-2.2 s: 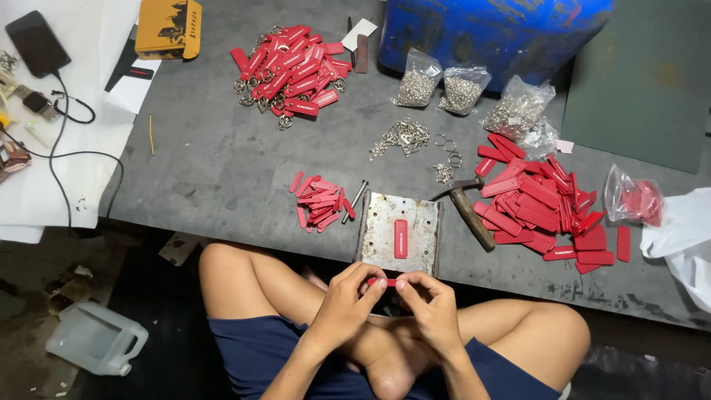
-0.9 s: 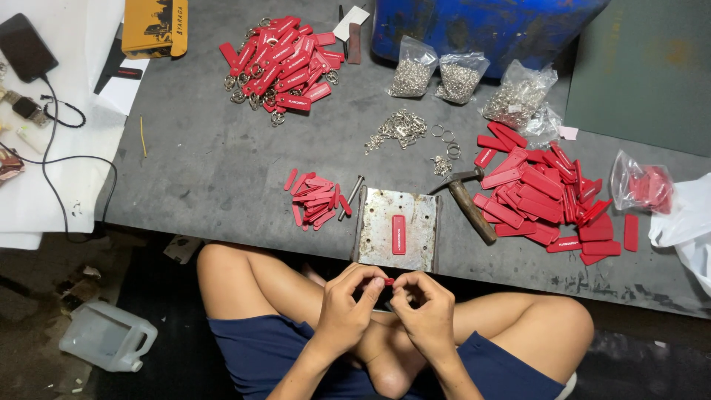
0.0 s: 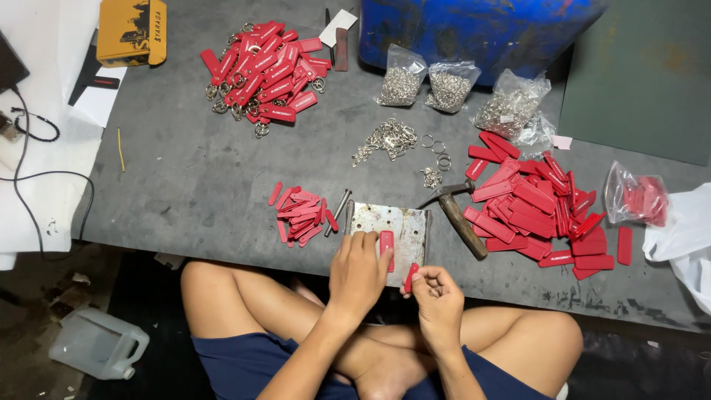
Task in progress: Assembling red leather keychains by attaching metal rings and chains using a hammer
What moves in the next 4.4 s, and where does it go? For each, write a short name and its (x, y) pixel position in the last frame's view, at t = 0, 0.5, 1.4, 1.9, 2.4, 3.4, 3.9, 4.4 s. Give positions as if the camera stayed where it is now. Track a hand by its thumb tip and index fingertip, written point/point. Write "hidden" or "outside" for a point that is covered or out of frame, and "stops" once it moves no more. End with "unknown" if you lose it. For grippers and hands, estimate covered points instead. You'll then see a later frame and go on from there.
red leather tag with white lettering: (387, 249) (398, 261) (380, 286) (369, 285) (373, 288) (379, 273) (379, 268) (373, 265)
narrow red leather strip: (411, 278) (411, 269) (405, 284) (396, 288) (392, 288) (405, 267) (404, 263) (400, 257)
left hand: (388, 251)/(376, 236) (392, 262)/(394, 258) (383, 288)/(386, 288) (374, 287)/(377, 280) (378, 290)/(381, 287) (382, 276)/(388, 270) (382, 271)/(387, 266) (377, 268)/(383, 261)
right hand: (416, 278)/(414, 276) (413, 280)/(410, 272) (405, 288)/(406, 278) (416, 284)/(401, 296) (406, 292)/(401, 287) (404, 271)/(402, 267) (404, 267)/(403, 266) (411, 262)/(411, 250)

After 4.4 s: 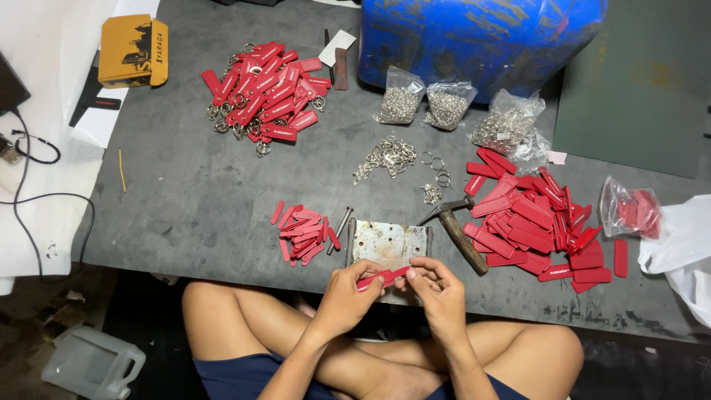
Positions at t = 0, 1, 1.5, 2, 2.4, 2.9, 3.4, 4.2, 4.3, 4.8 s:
red leather tag with white lettering: (374, 281) (374, 260) (376, 266) (375, 276) (373, 274) (377, 277) (381, 287) (381, 272) (380, 268) (378, 266)
narrow red leather strip: (400, 272) (396, 247) (397, 248) (397, 259) (398, 258) (397, 258) (405, 273) (406, 261) stops
left hand: (378, 284)/(384, 276) (379, 260)/(381, 253) (383, 263)/(384, 257) (383, 276)/(386, 268) (379, 272)/(387, 266) (383, 279)/(389, 268) (387, 290)/(390, 285) (385, 272)/(390, 265) (383, 268)/(387, 263) (393, 263)/(395, 258)
right hand: (411, 276)/(410, 264) (416, 187)/(420, 187) (391, 264)/(394, 262) (388, 273)/(388, 267) (390, 270)/(386, 272) (408, 275)/(402, 273) (401, 285)/(397, 284) (410, 265)/(404, 266) stops

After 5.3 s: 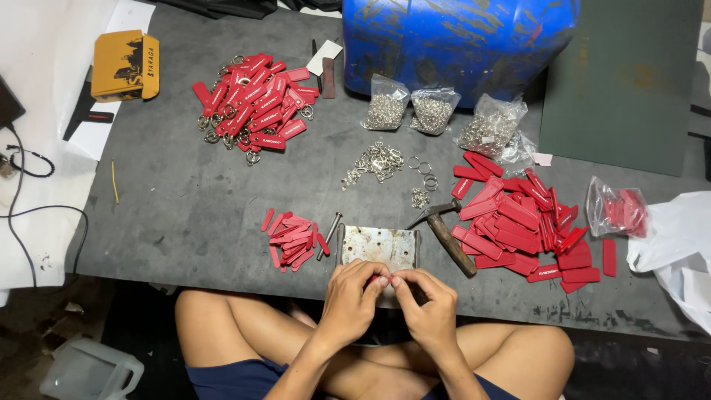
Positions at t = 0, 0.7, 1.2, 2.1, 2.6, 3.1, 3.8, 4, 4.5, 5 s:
red leather tag with white lettering: (370, 282) (368, 291) (376, 288) (361, 261) (363, 266) (356, 266) (352, 263) (359, 272) (368, 293) (373, 304)
narrow red leather strip: hidden hidden (399, 277) (381, 248) (384, 253) (376, 250) (370, 248) (377, 257) (390, 284) (382, 302)
metal key ring with connector: hidden hidden hidden hidden (397, 244) (394, 233) (391, 218) (391, 255) (392, 284) (399, 299)
left hand: (383, 283)/(387, 279) (380, 292)/(385, 285) (378, 291)/(384, 286) (362, 259)/(370, 262) (365, 265)/(372, 266) (356, 265)/(364, 266) (352, 264)/(360, 263) (358, 271)/(367, 275) (369, 295)/(377, 295) (372, 306)/(377, 311)
right hand: (397, 283)/(396, 279) (397, 298)/(392, 283) (407, 279)/(403, 275) (435, 196)/(435, 182) (402, 240)/(397, 237) (393, 197)/(394, 192) (400, 228)/(397, 223) (401, 263)/(398, 256) (400, 284)/(391, 287) (391, 305)/(389, 298)

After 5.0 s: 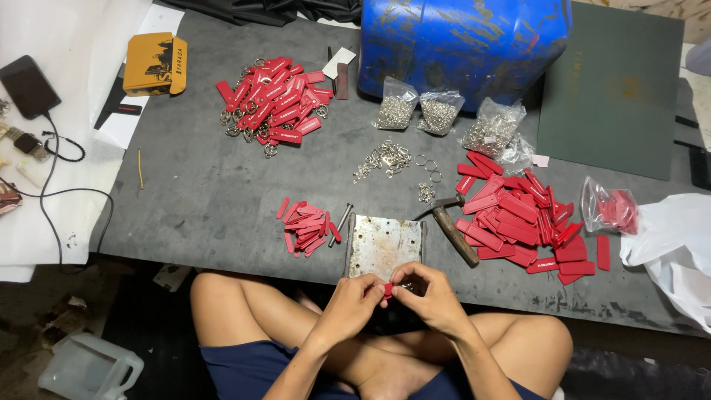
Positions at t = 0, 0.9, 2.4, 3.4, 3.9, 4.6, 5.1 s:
red leather tag with white lettering: (380, 290) (378, 286) (381, 268) (380, 268) (386, 271) stops
narrow red leather strip: (389, 289) (390, 285) (389, 267) stops
metal key ring with connector: (404, 287) (407, 282) (402, 266) (405, 267) (406, 267) (406, 271) hidden
left hand: (379, 291)/(384, 297) (381, 286)/(382, 294) (381, 267)/(374, 268) stops
right hand: (397, 292)/(395, 285) (400, 288)/(398, 281) (394, 266)/(395, 258) (393, 266)/(397, 263) (382, 192)/(379, 187) (391, 212)/(389, 209) (399, 274)/(397, 268)

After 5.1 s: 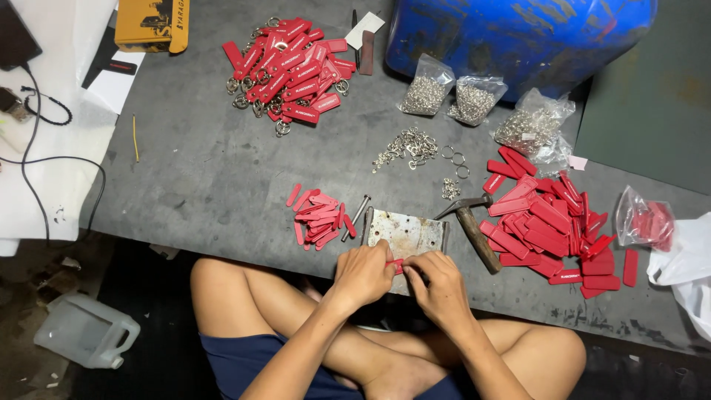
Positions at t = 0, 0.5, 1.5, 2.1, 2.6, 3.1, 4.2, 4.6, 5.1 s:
steel rod punch: (355, 218) (355, 218) (355, 218) (355, 218) (355, 218) (355, 218) (359, 200) (354, 186) (397, 244)
left hand: (388, 264)/(381, 262) (391, 264)/(382, 265) (390, 262)/(386, 261) (385, 262)/(386, 258) (395, 266)/(398, 251) (393, 264)/(397, 253) (352, 209)/(347, 201) (350, 196)/(346, 190) (398, 247)/(403, 242)
right hand: (408, 272)/(406, 265) (399, 265)/(403, 265) (403, 266)/(409, 265) (411, 268)/(408, 252) (415, 267)/(411, 258) (405, 261)/(405, 251) (401, 260)/(403, 246) stops

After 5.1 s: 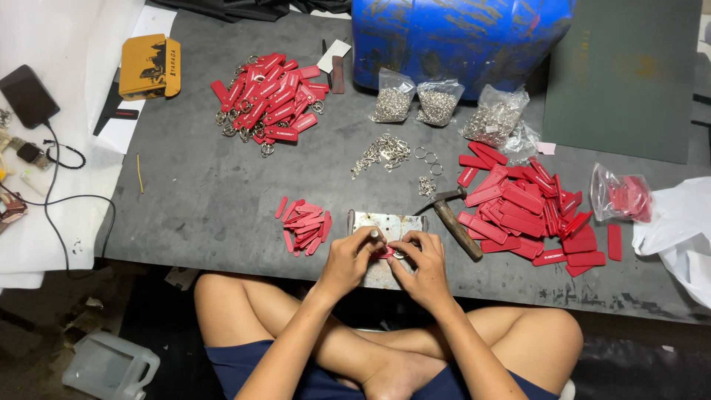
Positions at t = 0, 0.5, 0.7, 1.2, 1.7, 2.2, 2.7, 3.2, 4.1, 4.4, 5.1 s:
red leather tag with white lettering: (381, 253) (381, 253) (381, 253) (381, 253) (381, 253) (381, 253) (381, 253) (381, 253) (372, 248) (394, 262) (400, 281)
narrow red leather strip: (389, 252) (389, 252) (389, 252) (389, 252) (389, 252) (389, 252) (389, 252) (389, 252) (379, 247) (400, 261) (407, 279)
metal key ring with connector: (398, 253) (398, 253) (398, 253) (398, 253) (398, 253) (398, 253) (398, 253) (398, 253) (386, 246) (407, 258) (415, 275)
steel rod punch: (375, 238) (379, 241) (378, 242) (382, 241) (390, 244) (387, 244) (387, 241) (378, 228) (347, 210) stops
wooden-handled hammer: (453, 220) (453, 220) (453, 220) (453, 220) (452, 219) (467, 210) (485, 275) (451, 224) stops
left hand: (381, 244)/(384, 238) (379, 246)/(386, 242) (379, 246)/(387, 243) (379, 246)/(388, 241) (385, 245)/(395, 240) (382, 246)/(392, 241) (378, 251)/(389, 235) (384, 238)/(386, 232) (379, 246)/(374, 239) (396, 264)/(401, 265) (398, 279)/(407, 284)
right hand: (388, 258)/(388, 247) (389, 256)/(392, 248) (389, 255)/(393, 248) (390, 255)/(390, 246) (441, 237)/(447, 220) (455, 228)/(465, 220) (459, 295)/(480, 257) (441, 242)/(452, 239) (389, 248)/(389, 244) (412, 252)/(410, 252) (420, 267)/(413, 266)

